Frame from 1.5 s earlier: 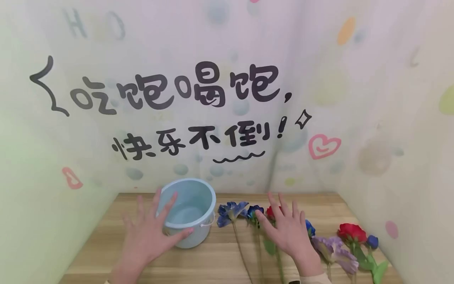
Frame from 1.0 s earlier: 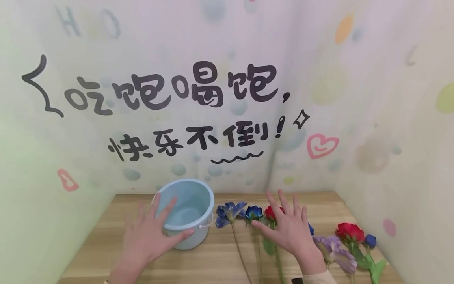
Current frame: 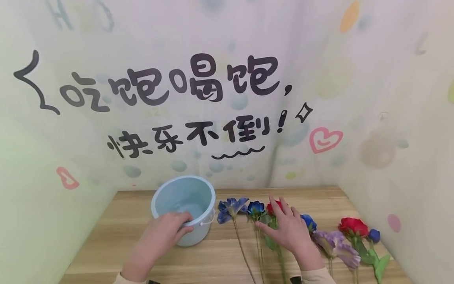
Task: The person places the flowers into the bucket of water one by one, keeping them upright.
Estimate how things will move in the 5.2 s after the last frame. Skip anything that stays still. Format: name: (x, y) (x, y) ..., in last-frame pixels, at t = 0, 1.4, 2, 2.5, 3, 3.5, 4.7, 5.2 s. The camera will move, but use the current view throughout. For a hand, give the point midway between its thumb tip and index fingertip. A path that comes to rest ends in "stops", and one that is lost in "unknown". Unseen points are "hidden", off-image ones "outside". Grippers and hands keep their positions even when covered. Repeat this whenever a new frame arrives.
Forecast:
light blue plastic bucket: (184, 208) (185, 231) (185, 230) (184, 231) stops
blue-violet iris: (232, 209) (232, 209) (231, 207) (232, 202) (247, 151) (249, 123) (192, 168) (186, 184)
left hand: (194, 227) (196, 263) stops
right hand: (261, 209) (239, 213) (229, 225) (235, 216) (245, 172) (240, 145) (186, 190) (190, 204)

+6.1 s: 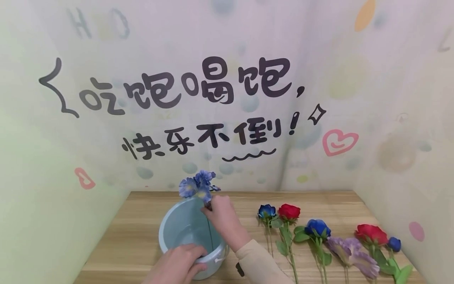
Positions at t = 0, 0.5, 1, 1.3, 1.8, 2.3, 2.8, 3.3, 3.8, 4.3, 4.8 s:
small dark blue rose: (267, 212) (267, 212) (267, 212) (267, 212) (267, 212) (263, 210) (263, 210) (258, 190) (255, 167) (279, 117) (235, 135)
right hand: (204, 211) (204, 211) (212, 199) (245, 185) (265, 197) (259, 210) (260, 215) (253, 193) (251, 168) (273, 118) (230, 137)

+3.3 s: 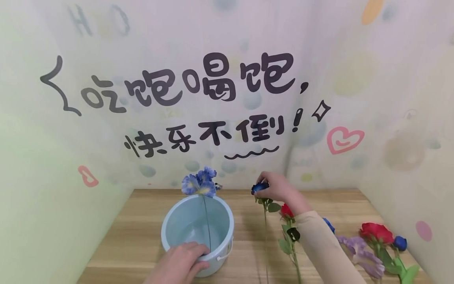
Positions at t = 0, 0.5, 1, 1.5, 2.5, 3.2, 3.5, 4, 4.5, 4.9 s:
small dark blue rose: (260, 189) (258, 166) (282, 116) (236, 134) (222, 164) (222, 160) (223, 161) (226, 167) (230, 170) (228, 172)
right hand: (256, 191) (253, 166) (275, 116) (231, 135) (217, 165) (217, 160) (217, 161) (221, 167) (224, 169) (227, 167)

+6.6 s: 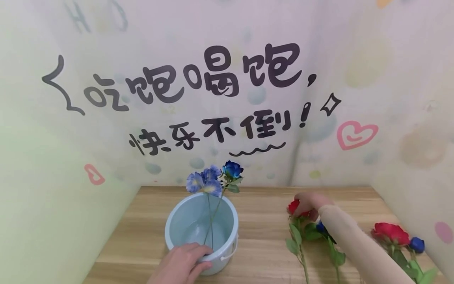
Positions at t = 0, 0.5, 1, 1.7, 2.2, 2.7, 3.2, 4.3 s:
red rose with leafy stem: (297, 208) (290, 176) (281, 133) (254, 82) (204, 116) (200, 148) (206, 152) (213, 157)
right hand: (294, 209) (288, 181) (278, 138) (244, 86) (196, 119) (194, 151) (202, 153) (212, 158)

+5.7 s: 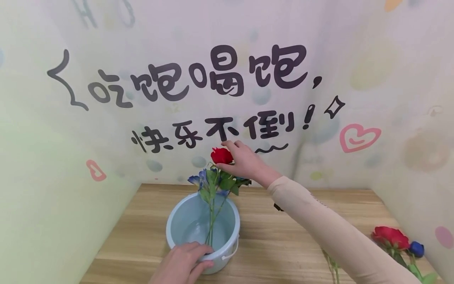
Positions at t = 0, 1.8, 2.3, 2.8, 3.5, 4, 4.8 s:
large blue rose: hidden hidden (323, 198) (308, 160) (270, 129) (249, 106) (226, 151)

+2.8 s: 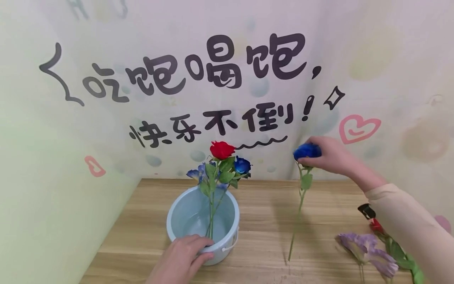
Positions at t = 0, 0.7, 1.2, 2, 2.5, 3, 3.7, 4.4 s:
large blue rose: (307, 153) (267, 121) (246, 98) (223, 146) (223, 153) (225, 155) (229, 155) (229, 158)
right hand: (299, 157) (260, 124) (237, 104) (217, 147) (217, 155) (220, 156) (224, 154) (259, 140)

